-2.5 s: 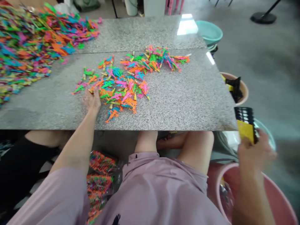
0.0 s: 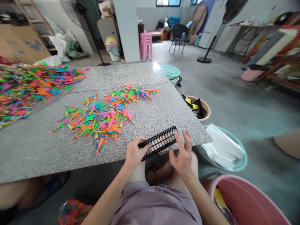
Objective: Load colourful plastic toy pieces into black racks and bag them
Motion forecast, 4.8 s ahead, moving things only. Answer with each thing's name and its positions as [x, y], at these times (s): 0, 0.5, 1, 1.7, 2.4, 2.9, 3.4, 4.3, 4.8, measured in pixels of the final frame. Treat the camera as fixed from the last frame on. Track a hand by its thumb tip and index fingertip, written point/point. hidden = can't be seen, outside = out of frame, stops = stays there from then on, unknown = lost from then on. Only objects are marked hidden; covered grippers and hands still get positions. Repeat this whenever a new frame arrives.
black plastic rack: [158, 142] [147, 139] [147, 137] [147, 137] [147, 137] [148, 138] [150, 137] [149, 137] [145, 138]
orange and blue toy gun: [100, 143] [98, 142] [114, 142] [153, 132] [135, 138] [132, 143] [131, 143] stops
left hand: [149, 142]/[148, 141] [102, 148]/[101, 145] [108, 153]/[108, 150] [155, 160]/[149, 146] [155, 162]/[155, 154] [152, 160]/[153, 151] [152, 156]/[153, 147] [152, 158]/[153, 151] [137, 147]/[132, 145]
right hand: [171, 146]/[172, 132] [159, 138]/[161, 130] [130, 145]/[122, 135] [146, 138]/[148, 127] [137, 148]/[134, 140] [136, 147]/[134, 139] unknown

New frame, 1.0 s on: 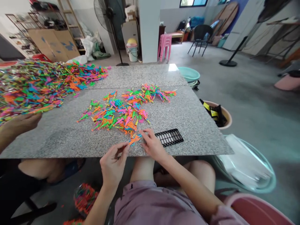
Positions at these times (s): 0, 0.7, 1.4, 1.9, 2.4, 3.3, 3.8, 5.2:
orange and blue toy gun: [135, 139] [171, 135] [150, 138] [147, 143] [146, 142] [146, 141] [145, 141] [147, 138]
pink and green toy gun: hidden hidden hidden hidden hidden hidden [142, 115] [148, 130]
left hand: [127, 148]/[126, 145] [168, 164]/[163, 148] [166, 165]/[166, 157] [163, 162]/[165, 153] [163, 159]/[165, 150] [163, 160]/[165, 153] [151, 147]/[146, 144] [151, 146]/[150, 143]
right hand: [144, 144]/[138, 133] [160, 140]/[163, 129] [150, 148]/[148, 140] [149, 147]/[147, 138] unknown

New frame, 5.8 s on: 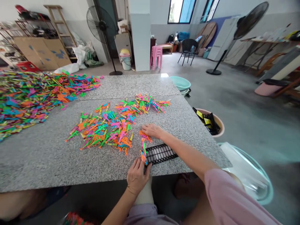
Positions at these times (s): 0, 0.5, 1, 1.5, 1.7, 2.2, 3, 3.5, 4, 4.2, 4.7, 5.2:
black plastic rack: [160, 154] [161, 150] [161, 150] [160, 150] [159, 150] [158, 159] [154, 154] [155, 155] [154, 156] [155, 155] stops
pink and green toy gun: [143, 147] [143, 147] [143, 147] [143, 147] [142, 145] [141, 152] [135, 148] [134, 148] [132, 149] [133, 148] hidden hidden
orange and pink toy gun: [145, 136] [156, 151] [155, 153] [149, 155] [150, 155] [143, 168] [138, 163] [137, 165] [136, 165] stops
orange and green toy gun: hidden hidden hidden hidden hidden hidden [150, 132] [151, 137] [150, 141] [145, 149] [137, 146] [135, 148]
left hand: [149, 163]/[147, 161] [150, 164]/[145, 156] [149, 164]/[146, 158] [147, 167]/[143, 157] [147, 166]/[145, 152] [150, 174]/[147, 157] [143, 167]/[140, 155] [139, 168]/[139, 158] [137, 169]/[137, 157] [137, 169]/[138, 157] [137, 168]/[137, 155] [137, 167]/[136, 155]
right hand: [146, 130]/[144, 131] [150, 162]/[151, 161] [151, 161]/[152, 162] [149, 163]/[147, 161] [150, 164]/[148, 162] [148, 173]/[143, 170] [156, 137]/[155, 136] [146, 152]/[147, 152] [144, 148]/[144, 145] [140, 154]/[139, 150] [135, 153]/[132, 147] [136, 152]/[131, 146]

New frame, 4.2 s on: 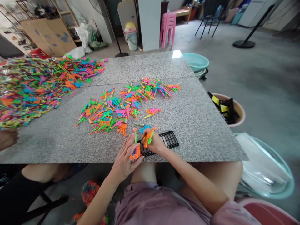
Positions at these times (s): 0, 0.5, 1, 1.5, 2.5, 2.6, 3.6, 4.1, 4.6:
orange and green toy gun: [149, 137] [141, 133] [139, 135] [133, 137] [133, 139] [133, 138] [135, 139] [135, 140] [138, 139]
blue and orange toy gun: [144, 129] [144, 129] [144, 129] [139, 132] [155, 147] [147, 154] [136, 159] [133, 161] [139, 154]
left hand: [140, 155]/[140, 145] [140, 154]/[139, 143] [139, 153]/[138, 143] [138, 153]/[139, 143] [139, 155]/[138, 144] [139, 156]/[139, 145] [134, 161]/[139, 148] [132, 159]/[139, 150] [133, 157]/[141, 150]
right hand: [144, 141]/[142, 138] [139, 140]/[136, 134] [140, 139]/[135, 133] [137, 135]/[133, 131] [153, 149]/[151, 146] [146, 153]/[144, 150] [141, 154]/[141, 155] [140, 156]/[144, 156] [142, 153]/[144, 150]

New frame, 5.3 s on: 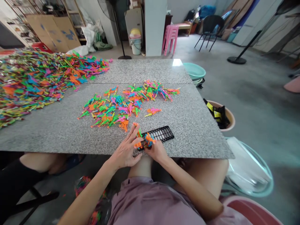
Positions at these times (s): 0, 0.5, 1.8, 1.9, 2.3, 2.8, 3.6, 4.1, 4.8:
black plastic rack: [155, 137] [155, 134] [154, 139] [153, 139] [153, 136] [148, 137] [148, 136] [149, 134] [149, 132]
blue and orange toy gun: [149, 141] [144, 142] [136, 144] [136, 144] [137, 145] [135, 143] [134, 143] [134, 142] hidden
pink and orange toy gun: [153, 112] [153, 112] [139, 131] [140, 130] [138, 135] [136, 131] [136, 130] [136, 130] hidden
green and orange toy gun: hidden hidden hidden hidden hidden [137, 110] [156, 136] [147, 133] [139, 140]
left hand: [139, 152]/[145, 141] [144, 145]/[146, 136] [137, 147]/[139, 142] [137, 147]/[139, 142] [137, 146]/[141, 141] [135, 145]/[139, 140] [134, 145]/[137, 139] [135, 144]/[138, 137] [136, 143]/[140, 131]
right hand: [145, 148]/[145, 147] [145, 146]/[143, 144] [136, 136]/[136, 135] [137, 136]/[135, 134] [137, 136]/[137, 137] [138, 120]/[134, 119] [147, 138]/[146, 137] [141, 146]/[142, 141] [141, 145]/[140, 142]

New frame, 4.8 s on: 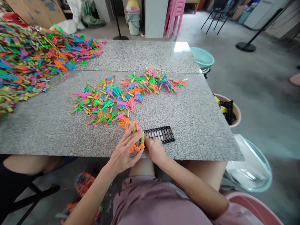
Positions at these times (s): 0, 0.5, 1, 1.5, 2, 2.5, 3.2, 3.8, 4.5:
black plastic rack: [155, 136] [149, 147] [147, 141] [148, 143] [146, 143] [149, 140] [147, 142] stops
green and orange toy gun: [142, 141] [138, 153] [132, 150] [133, 148] [132, 147] hidden hidden hidden hidden
green toy gun: hidden hidden [155, 119] [156, 122] [145, 116] [135, 137] [134, 136] [131, 133] [131, 133]
orange toy gun: hidden hidden [164, 121] [171, 121] [171, 121] [171, 121] [172, 121] [145, 142] [137, 155]
blue and orange toy gun: hidden hidden [159, 106] [160, 110] [160, 114] [160, 114] [160, 114] [160, 114] [155, 121]
left hand: [140, 148]/[145, 136] [140, 159]/[142, 149] [132, 152]/[136, 143] [132, 151]/[135, 143] [130, 152]/[134, 144] [132, 151]/[134, 143] [132, 151]/[135, 144] [131, 152]/[137, 145] [133, 151]/[139, 144]
right hand: [144, 147]/[142, 143] [123, 124]/[116, 121] [166, 119]/[158, 115] [146, 114]/[146, 116] [143, 129]/[141, 125] [134, 136]/[133, 136] [174, 121]/[168, 117] [140, 148]/[139, 138] [158, 121]/[152, 116]

